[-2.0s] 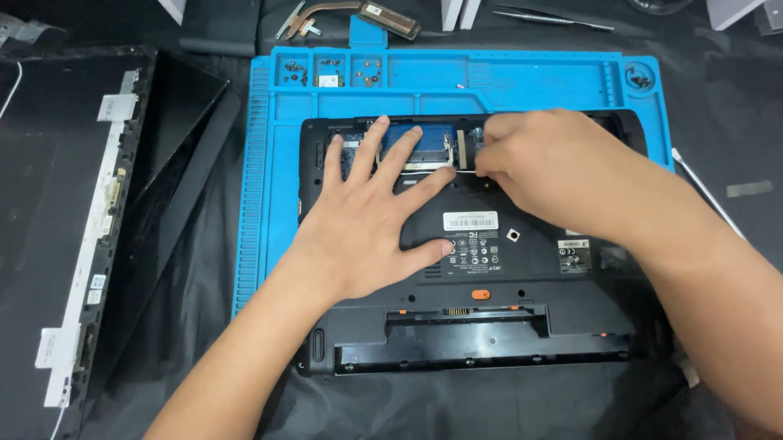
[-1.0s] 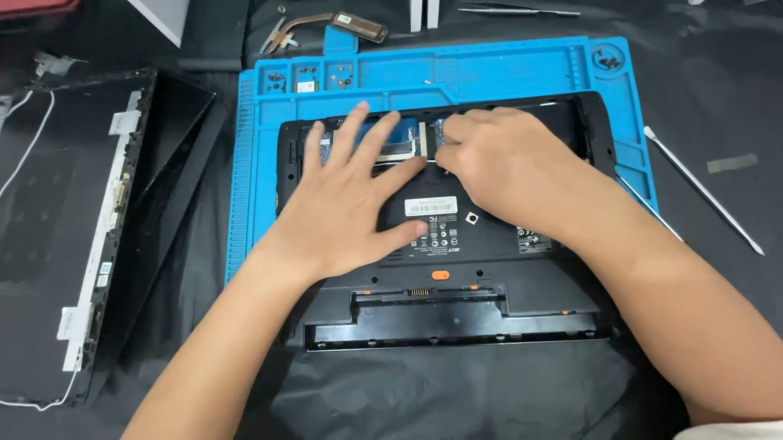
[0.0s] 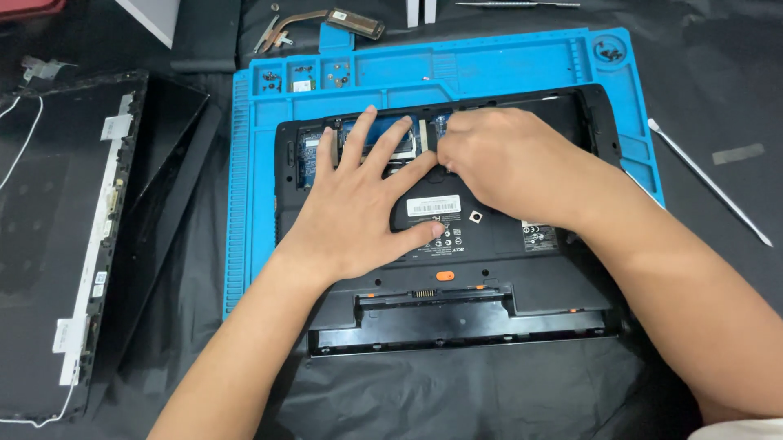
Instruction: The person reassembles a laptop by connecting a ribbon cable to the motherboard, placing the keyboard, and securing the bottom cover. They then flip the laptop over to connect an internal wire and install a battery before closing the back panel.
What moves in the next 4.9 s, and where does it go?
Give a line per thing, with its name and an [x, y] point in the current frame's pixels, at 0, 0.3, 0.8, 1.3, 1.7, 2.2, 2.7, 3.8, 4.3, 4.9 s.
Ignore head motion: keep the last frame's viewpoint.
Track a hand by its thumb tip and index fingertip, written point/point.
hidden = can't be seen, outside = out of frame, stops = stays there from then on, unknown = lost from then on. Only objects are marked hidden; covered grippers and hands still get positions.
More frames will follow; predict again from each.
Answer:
right hand: [460, 166]/[456, 164] [450, 155]/[450, 153] [460, 167]/[449, 163] [452, 155]/[451, 152] [453, 157]/[446, 154] [462, 155]/[446, 159] [457, 152]/[447, 146] [471, 148]/[464, 133] [473, 149]/[469, 149] [474, 166]/[471, 162]

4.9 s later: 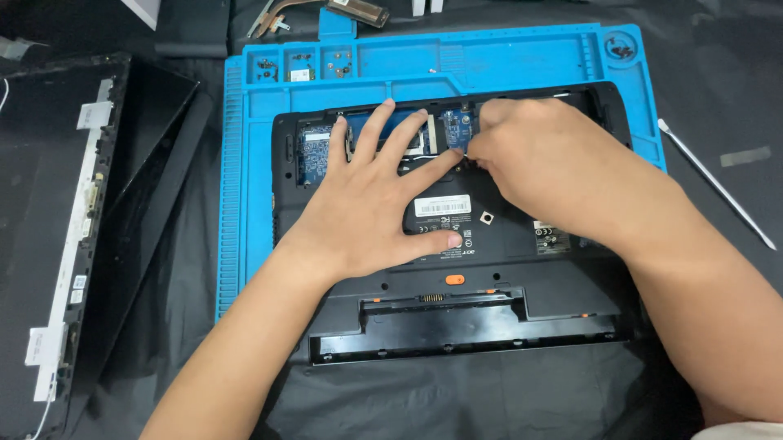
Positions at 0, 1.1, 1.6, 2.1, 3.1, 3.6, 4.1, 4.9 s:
thin white antenna wire: [464, 155] [480, 168] [480, 167] [480, 173] [469, 182] [475, 170] [472, 162] [468, 163]
left hand: [458, 242]/[453, 151] [457, 240]/[464, 160] [455, 241]/[460, 162] [455, 239]/[460, 162] [450, 241]/[457, 163] [455, 242]/[459, 158] [453, 243]/[459, 166] [426, 197]/[431, 155]
right hand: [489, 165]/[485, 161] [505, 180]/[494, 164] [513, 162]/[502, 148] [495, 168]/[489, 158] [497, 187]/[492, 180] [501, 169]/[509, 168] [492, 155]/[494, 153] [480, 200]/[490, 184]

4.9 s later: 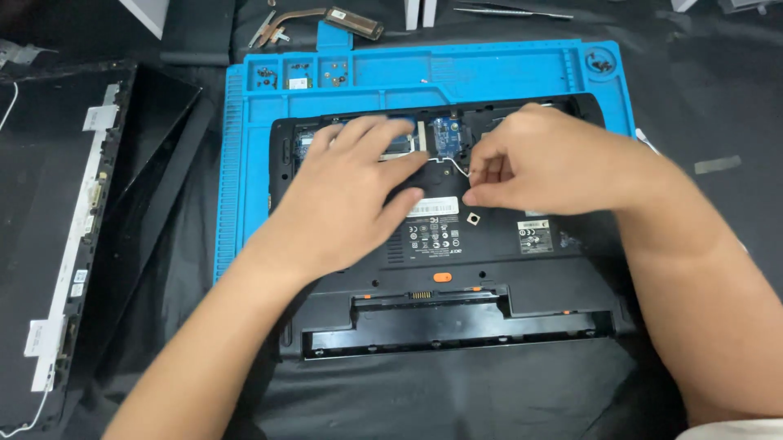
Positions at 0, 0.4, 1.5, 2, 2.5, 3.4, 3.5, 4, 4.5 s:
thin white antenna wire: [458, 166] [450, 167] [443, 155] [445, 154] [452, 151] [446, 150] [448, 153] [450, 155] [449, 162]
left hand: [417, 197]/[422, 158] [424, 161]/[435, 154] [433, 170]/[437, 161] [436, 168]/[436, 163] [439, 166]/[439, 159] stops
right hand: [469, 202]/[478, 187] [466, 185]/[479, 181] [452, 164]/[448, 162] [454, 154]/[452, 151] [461, 152]/[464, 146] [451, 150]/[455, 143] [453, 155]/[456, 147] [452, 163]/[454, 147] [454, 170]/[447, 157]

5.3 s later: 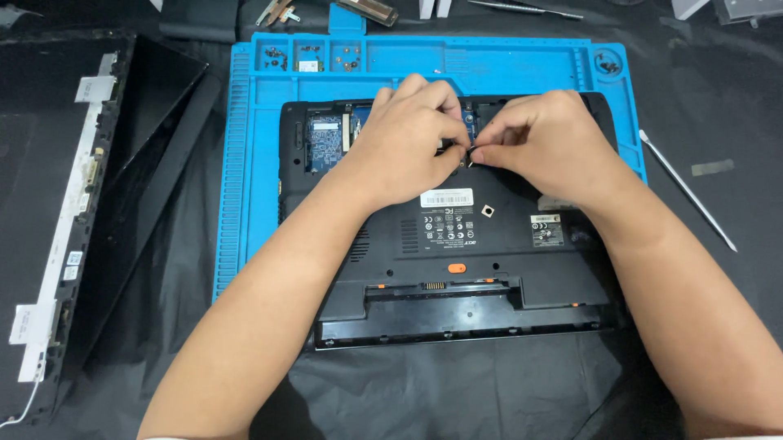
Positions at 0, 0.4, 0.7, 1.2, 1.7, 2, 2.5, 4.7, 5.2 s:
thin white antenna wire: [471, 149] [471, 147] [474, 151] [471, 154] [473, 156] [475, 156] [476, 156] hidden [428, 170]
black plastic laptop access cover: hidden hidden hidden hidden hidden hidden hidden outside [507, 122]
right hand: [477, 156]/[480, 144] [478, 152]/[475, 143] [486, 156]/[479, 147] [479, 155]/[472, 151] [478, 157]/[467, 155] [483, 156]/[470, 154] [487, 152]/[483, 147] outside [635, 125]/[637, 65]

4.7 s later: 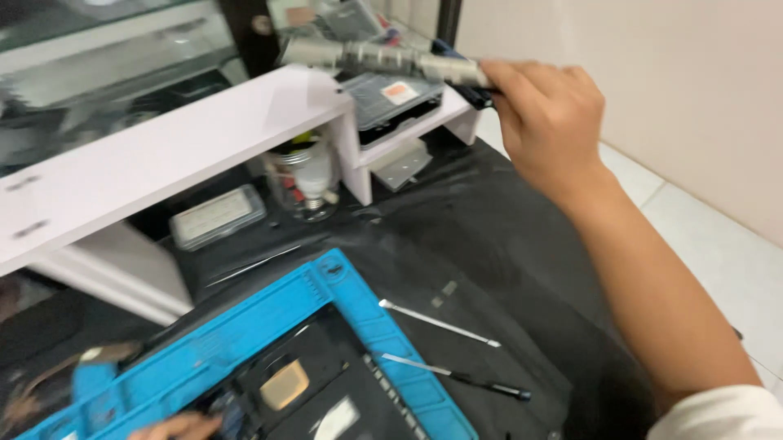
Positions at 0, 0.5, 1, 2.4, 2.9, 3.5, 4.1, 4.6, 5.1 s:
black plastic laptop access cover: [398, 64] outside outside outside outside outside outside [165, 439] [168, 435]
right hand: [506, 92]/[491, 72] [247, 407]/[212, 379] [271, 346]/[254, 324] [308, 368]/[280, 342] [311, 399]/[274, 354] [303, 417]/[254, 374] [275, 412]/[234, 376] [261, 365]/[245, 354] [266, 369]/[246, 358]

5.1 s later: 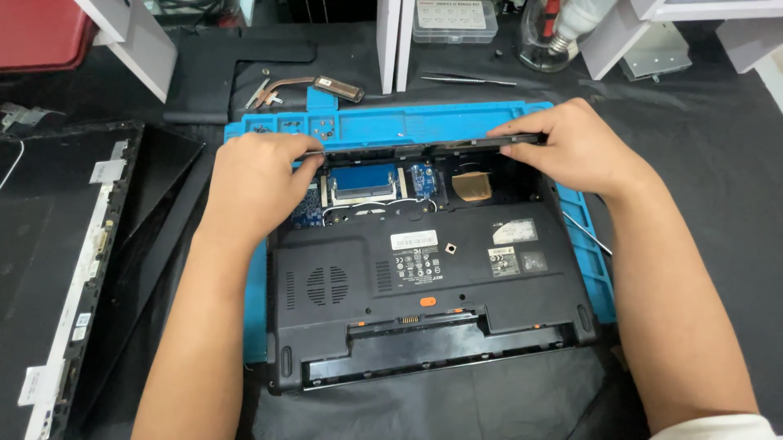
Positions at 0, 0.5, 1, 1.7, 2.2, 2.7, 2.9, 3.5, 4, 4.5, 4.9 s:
black plastic laptop access cover: [414, 149] [412, 166] [413, 181] [410, 186] [415, 184] [413, 180] [414, 181] [417, 181] [419, 179] [415, 176] [412, 182]
left hand: [317, 156]/[314, 152] [311, 184]/[315, 164] [317, 229]/[315, 173] [320, 230]/[321, 170] [322, 230]/[319, 163] [321, 226]/[314, 168] [313, 229]/[311, 168] [385, 227]/[382, 162] [366, 227]/[369, 163] [354, 219]/[346, 161] [354, 227]/[351, 161]
right hand: [507, 151]/[493, 132] [499, 183]/[490, 147] [500, 210]/[489, 158] [504, 203]/[484, 162] [520, 201]/[494, 147] [549, 199]/[506, 138] [544, 205]/[504, 141] [554, 207]/[509, 140] [548, 209]/[510, 140] [552, 206]/[512, 153] [545, 210]/[510, 148]

